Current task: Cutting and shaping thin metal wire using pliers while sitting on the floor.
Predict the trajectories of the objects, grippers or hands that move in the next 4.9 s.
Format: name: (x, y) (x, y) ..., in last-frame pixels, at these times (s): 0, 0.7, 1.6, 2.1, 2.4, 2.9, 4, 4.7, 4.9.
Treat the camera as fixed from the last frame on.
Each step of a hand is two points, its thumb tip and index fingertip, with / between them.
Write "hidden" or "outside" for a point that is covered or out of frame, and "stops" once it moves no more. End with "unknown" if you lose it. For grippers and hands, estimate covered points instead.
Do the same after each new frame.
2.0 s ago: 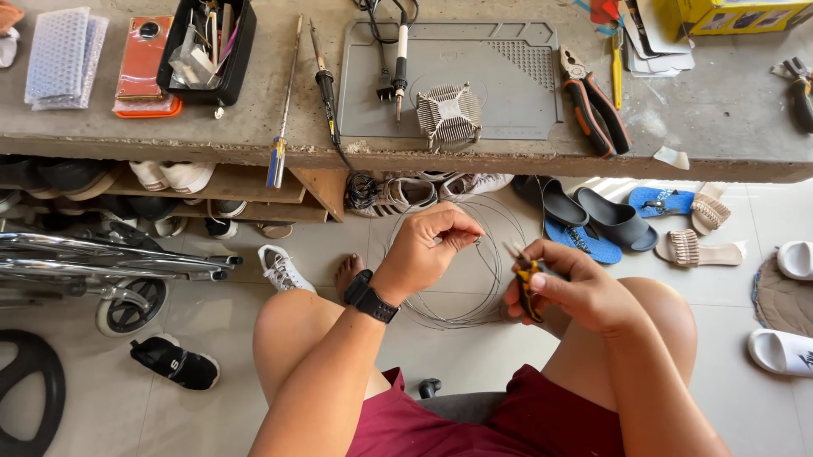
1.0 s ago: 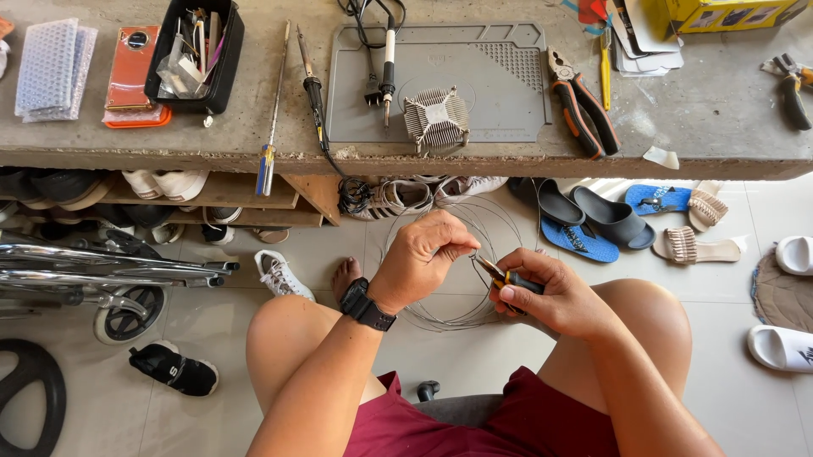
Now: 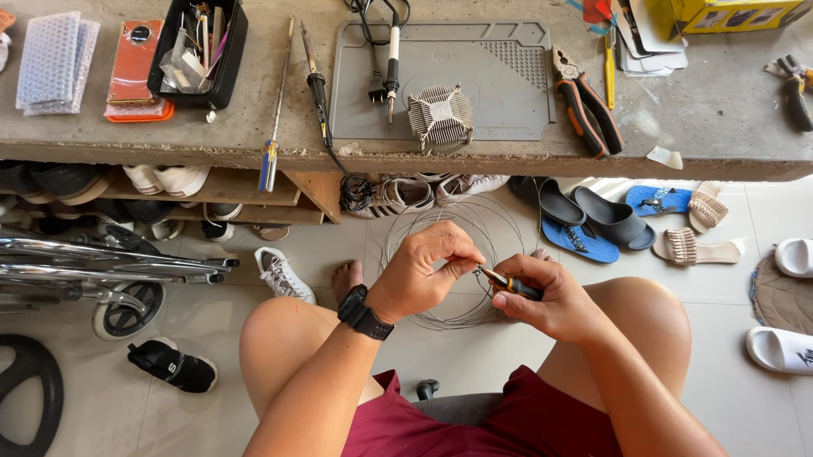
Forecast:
small yellow and black needle-nose pliers: (507, 283) (493, 305) (525, 249) (528, 238) (521, 244) (519, 251) (527, 261) (537, 263) (543, 263)
piece of thin metal wire: (478, 268) (462, 301) (458, 222) (471, 212) (495, 218) (492, 222) (500, 238) (510, 243) (519, 244)
left hand: (478, 261)/(482, 263) (466, 310)/(462, 296) (455, 234)/(463, 210) (469, 225)/(465, 214) (495, 229)/(490, 223) (482, 222)/(489, 221) (498, 244)/(497, 244) (506, 231)/(521, 235) (530, 253)/(530, 237)
right hand: (495, 305)/(495, 289) (478, 326)/(480, 308) (507, 265)/(509, 240) (513, 247)/(516, 225) (509, 256)/(507, 236) (507, 257)/(496, 244) (514, 269)/(510, 253) (528, 263)/(522, 252) (534, 269)/(525, 257)

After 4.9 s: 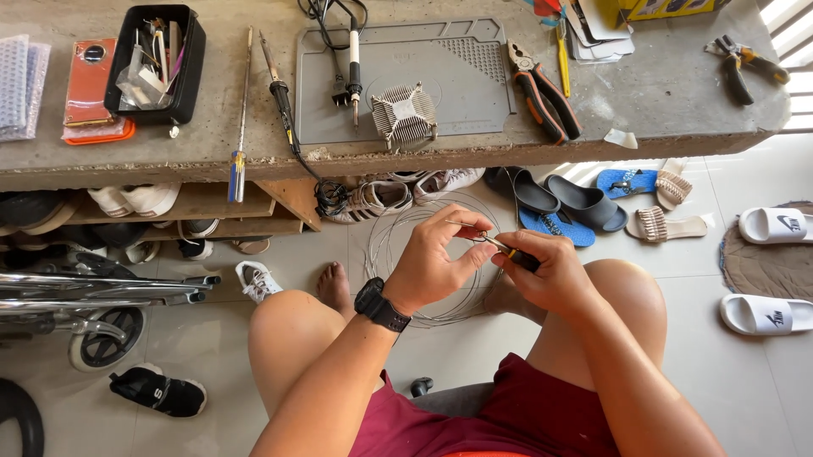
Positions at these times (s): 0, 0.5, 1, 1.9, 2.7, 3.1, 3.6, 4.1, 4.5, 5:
small yellow and black needle-nose pliers: (511, 253) (510, 258) (506, 263) (515, 264) (506, 256) (504, 253) (506, 252) (534, 218) (553, 212) (565, 217)
piece of thin metal wire: (484, 236) (485, 242) (481, 247) (491, 245) (483, 234) (481, 232) (481, 231) (513, 186) (535, 180) (550, 179)
left hand: (493, 243)/(492, 228) (492, 248)/(492, 236) (486, 254)/(487, 244) (495, 249)/(495, 244) (478, 222)/(485, 222) (474, 217)/(482, 217) (474, 216)/(482, 215) (442, 300)/(455, 286) unknown
right hand: (503, 259)/(493, 248) (490, 273)/(488, 266) (488, 276)/(487, 272) (493, 277)/(493, 275) (488, 268)/(486, 260) (486, 265)/(486, 257) (487, 263)/(488, 256) (519, 230)/(518, 222) (536, 219)/(536, 209) (549, 228)/(549, 219)

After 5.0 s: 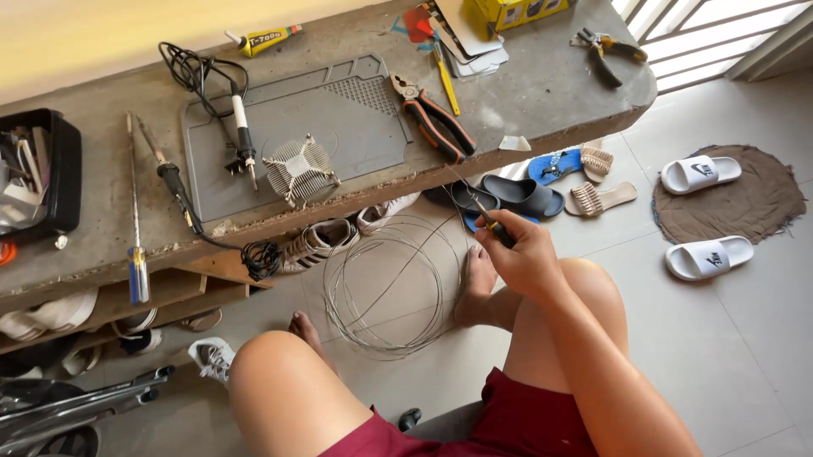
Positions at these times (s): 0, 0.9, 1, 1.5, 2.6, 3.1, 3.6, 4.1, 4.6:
small yellow and black needle-nose pliers: (492, 225) (450, 227) (446, 222) (396, 213) (381, 230) (381, 233) (405, 222) (437, 206) (420, 228)
piece of thin metal wire: (467, 192) (427, 200) (424, 189) (358, 214) (344, 225) (345, 229) (376, 222) (397, 240) (401, 248)
left hand: (365, 441)/(368, 450) (444, 305)/(452, 316) (409, 262)/(418, 271) (325, 209)/(341, 202) (352, 227)/(346, 221) (348, 229)/(345, 222) (367, 221)/(367, 224) (387, 248)/(386, 249) (379, 251)/(379, 256)
right hand: (480, 238)/(477, 230) (434, 236)/(430, 227) (431, 230)/(426, 220) (390, 235)/(386, 235) (380, 241)/(364, 232) (377, 238)/(360, 232) (400, 233)/(390, 222) (442, 221)/(427, 204) (420, 262)/(402, 240)

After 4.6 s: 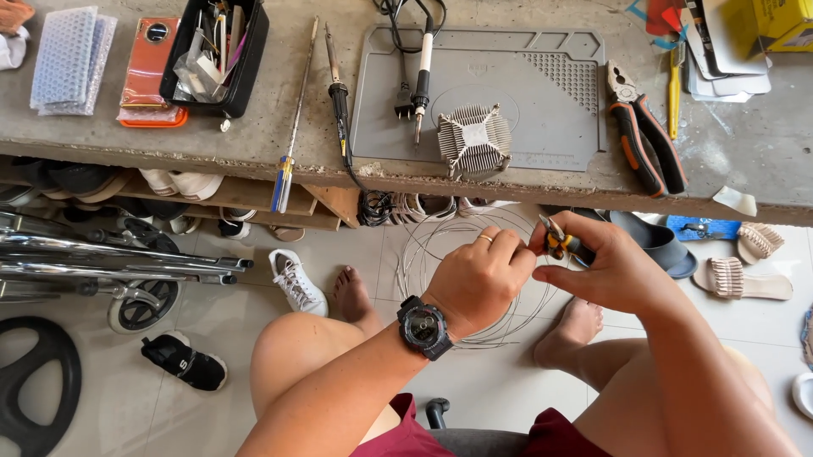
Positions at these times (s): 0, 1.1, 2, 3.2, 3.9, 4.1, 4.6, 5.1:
small yellow and black needle-nose pliers: (563, 242) (542, 237) (549, 229) (521, 229) (522, 237) (520, 231) stops
piece of thin metal wire: (536, 258) (509, 236) (494, 225) (493, 210) (490, 221) (487, 209) (483, 208) (492, 207)
left hand: (513, 252)/(513, 258) (518, 241)/(506, 231) (488, 232)/(487, 221) (488, 215)/(489, 199) (483, 228)/(493, 209) (484, 224)/(493, 198) (489, 218)/(484, 200) (501, 221)/(499, 205)
right hand: (546, 278)/(537, 247) (517, 248)/(517, 229) (518, 231)/(524, 217) (501, 234)/(502, 214) (497, 244)/(500, 227) (501, 238)/(503, 222) (511, 242)/(505, 222) (501, 237)/(496, 224)

